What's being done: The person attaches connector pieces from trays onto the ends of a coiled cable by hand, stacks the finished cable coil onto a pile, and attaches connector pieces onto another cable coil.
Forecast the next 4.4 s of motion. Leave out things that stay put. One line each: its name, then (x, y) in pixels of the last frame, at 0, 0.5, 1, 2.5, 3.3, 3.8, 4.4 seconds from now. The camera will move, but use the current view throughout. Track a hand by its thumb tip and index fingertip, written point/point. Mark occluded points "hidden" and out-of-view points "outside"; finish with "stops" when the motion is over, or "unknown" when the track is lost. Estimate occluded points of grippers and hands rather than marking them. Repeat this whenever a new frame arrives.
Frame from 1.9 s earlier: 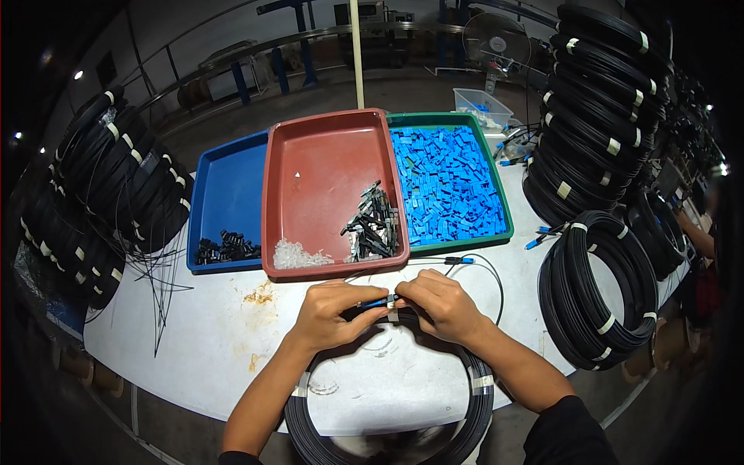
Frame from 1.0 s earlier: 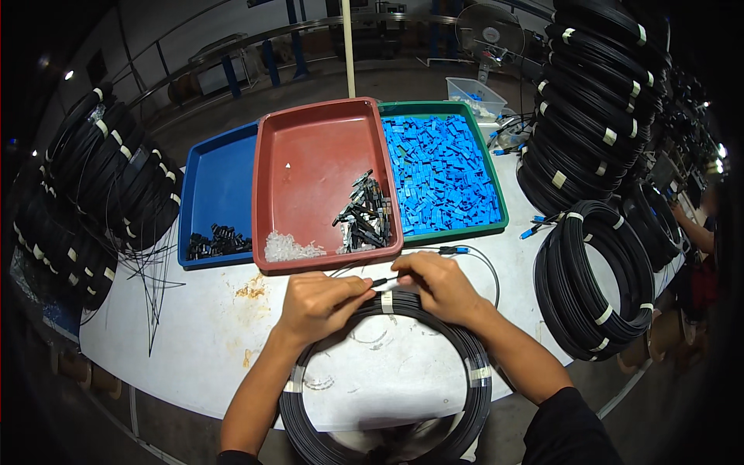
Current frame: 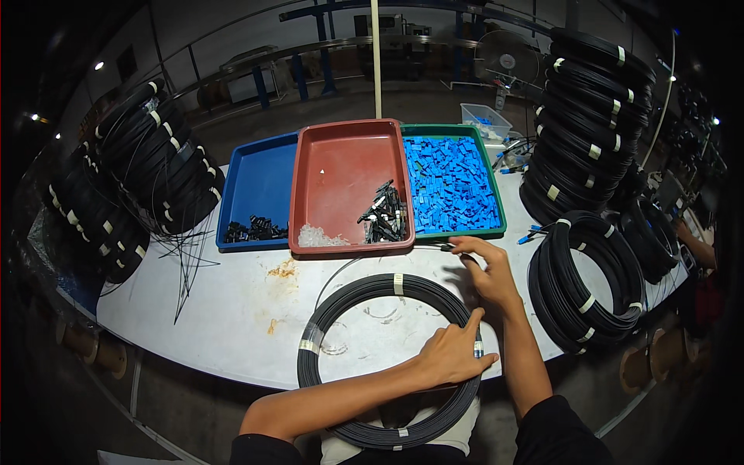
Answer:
black cable coil with blue connectors: (391, 362) (394, 364) (414, 349) (327, 347) (352, 352) (373, 351) (371, 347)
left hand: (493, 355)/(475, 310) (493, 358)/(482, 328) (475, 316)/(493, 258) (261, 346)/(244, 293) (300, 342)/(277, 294) (293, 289)/(272, 257) (308, 272)/(311, 264)
right hand: (465, 261)/(454, 253) (497, 300)/(496, 294) (463, 293)/(463, 277) (438, 267)/(455, 251) (387, 262)/(394, 253) (415, 233)/(418, 233) (430, 241)/(430, 234)

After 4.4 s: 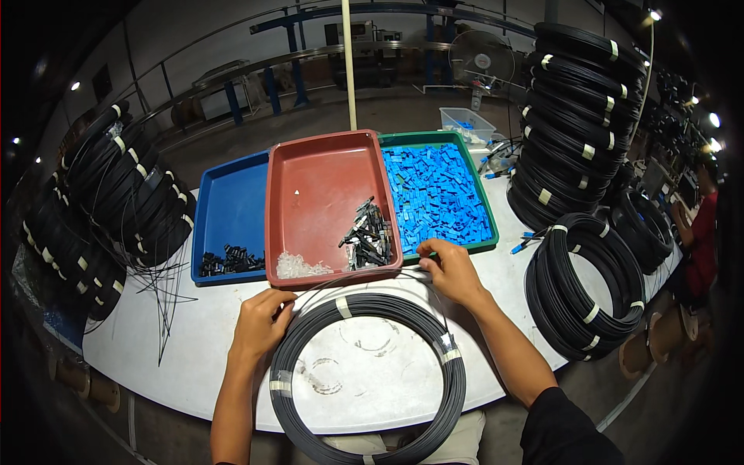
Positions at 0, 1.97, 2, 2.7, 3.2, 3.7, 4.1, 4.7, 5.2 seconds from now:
black cable coil with blue connectors: (367, 379) (537, 349) (552, 343) (602, 273) (596, 268) (603, 268) (603, 270) (604, 272) (616, 251)
left hand: (292, 306)/(294, 297) (425, 352)/(411, 275) (446, 340)/(435, 262) (560, 232)/(550, 199) (553, 230)/(544, 198) (567, 227)/(517, 202) (572, 228)/(540, 217) (554, 223)/(541, 212) (545, 233)/(531, 218)
right hand: (420, 262)/(419, 253) (596, 364)/(618, 298) (608, 359)/(630, 292) (645, 284)/(649, 253) (639, 279)/(641, 250) (647, 271)/(648, 260) (650, 281)/(649, 259) (665, 293)/(659, 282) (675, 296)/(679, 286)

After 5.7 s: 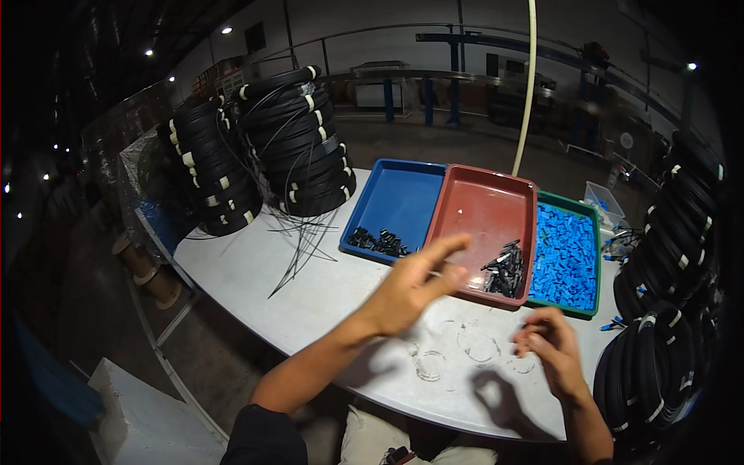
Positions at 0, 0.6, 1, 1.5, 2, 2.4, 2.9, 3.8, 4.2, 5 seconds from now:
black cable coil with bare ends: (279, 86) (279, 86) (273, 90) (272, 96) (293, 72) (366, 201) (413, 338) (450, 370) (452, 366) (442, 383)
left hand: (461, 272)/(464, 239) (269, 83)/(270, 78) (238, 98)/(217, 107) (247, 108)/(222, 108) (243, 100)/(216, 83) (283, 241)/(266, 189) (341, 315)/(364, 280) (396, 338)/(426, 315) (402, 338)/(417, 315) (404, 322)/(400, 310)
right hand: (532, 336)/(527, 321) (338, 123)/(341, 134) (319, 78)/(333, 90) (312, 85)/(327, 78) (358, 54)/(367, 55) (438, 204)/(448, 186) (466, 383)/(500, 348) (476, 424)/(515, 393) (498, 333)/(503, 314) (514, 335)/(519, 337)

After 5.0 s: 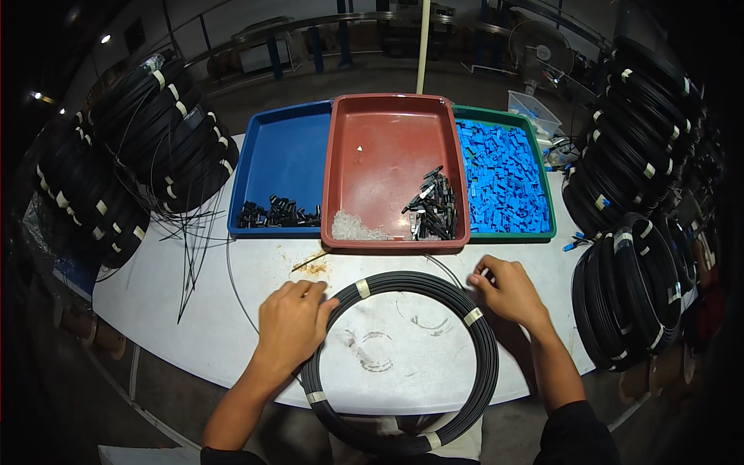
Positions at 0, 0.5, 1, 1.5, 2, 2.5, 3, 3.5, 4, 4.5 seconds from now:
black cable coil with bare ends: (400, 363) (397, 362) (400, 361) (400, 362) (399, 364) (401, 364) (396, 358) (388, 355) (371, 343) (371, 345)
left hand: (329, 304)/(320, 290) (272, 328)/(255, 336) (277, 332)/(270, 320) (304, 318)/(314, 300) (353, 320)/(348, 286) (367, 300)/(389, 270) (385, 307)/(380, 278) (285, 254)/(288, 243) (256, 210)/(262, 201) (268, 215)/(272, 208)
right hand: (468, 280)/(474, 281) (442, 273)/(446, 273) (450, 261)/(449, 262) (460, 258)/(459, 259) (463, 263)/(464, 265) (441, 236)/(447, 232) (359, 223)/(362, 217) (345, 236)/(349, 231) (341, 246)/(340, 240) (337, 249)/(333, 243)

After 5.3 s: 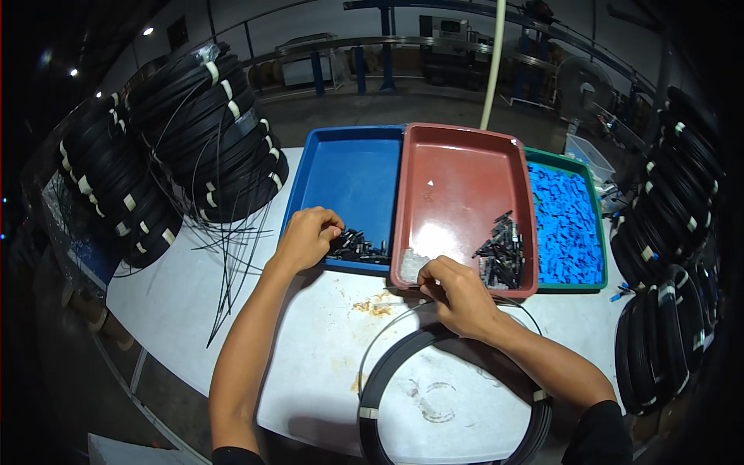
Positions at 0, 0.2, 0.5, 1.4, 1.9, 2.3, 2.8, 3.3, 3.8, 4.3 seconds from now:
black cable coil with bare ends: (455, 409) (457, 411) (455, 411) (453, 406) (446, 403) (450, 408) (453, 410) (460, 416) (464, 417) (495, 417)
small black connector boot: (338, 229) (382, 247) (438, 277) hidden hidden hidden hidden hidden hidden hidden
small black connector boot: hidden hidden hidden hidden hidden (308, 229) (312, 224) (335, 221) (477, 270) (501, 298)
left hand: (337, 233)/(339, 225) (380, 249)/(382, 245) (435, 282)/(435, 274) (297, 229)/(306, 223) (309, 242)/(312, 235) (303, 235)/(305, 229) (308, 230)/(306, 223) (334, 229)/(333, 214) (471, 274)/(472, 262) (493, 304)/(495, 292)
right hand: (432, 291)/(426, 282) (455, 286)/(457, 283) (477, 283)/(480, 285) (399, 287)/(403, 284) (400, 296)/(403, 291) (398, 299)/(400, 293) (403, 304)/(399, 294) (422, 309)/(419, 298) (513, 285)/(513, 286) (528, 306)/(531, 311)

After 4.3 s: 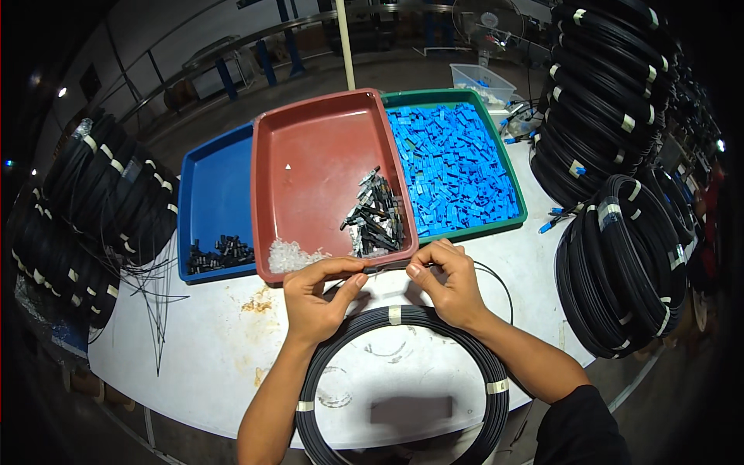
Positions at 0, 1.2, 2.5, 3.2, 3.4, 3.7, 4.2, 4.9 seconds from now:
small black connector boot: (370, 270) (382, 284) hidden hidden hidden hidden hidden hidden
left hand: (363, 278)/(361, 265) (376, 292)/(374, 283) (368, 287)/(368, 275) (384, 216)/(353, 195) (380, 193)/(361, 178) (356, 205)/(354, 194) (347, 218)/(349, 209) (371, 189)/(363, 180)
right hand: (411, 270)/(419, 273) (411, 287)/(420, 286) (401, 300)/(394, 292) (395, 304)/(393, 296) (395, 303)/(394, 296) (395, 304)/(395, 297) (398, 306)/(395, 298) (401, 310)/(398, 303)

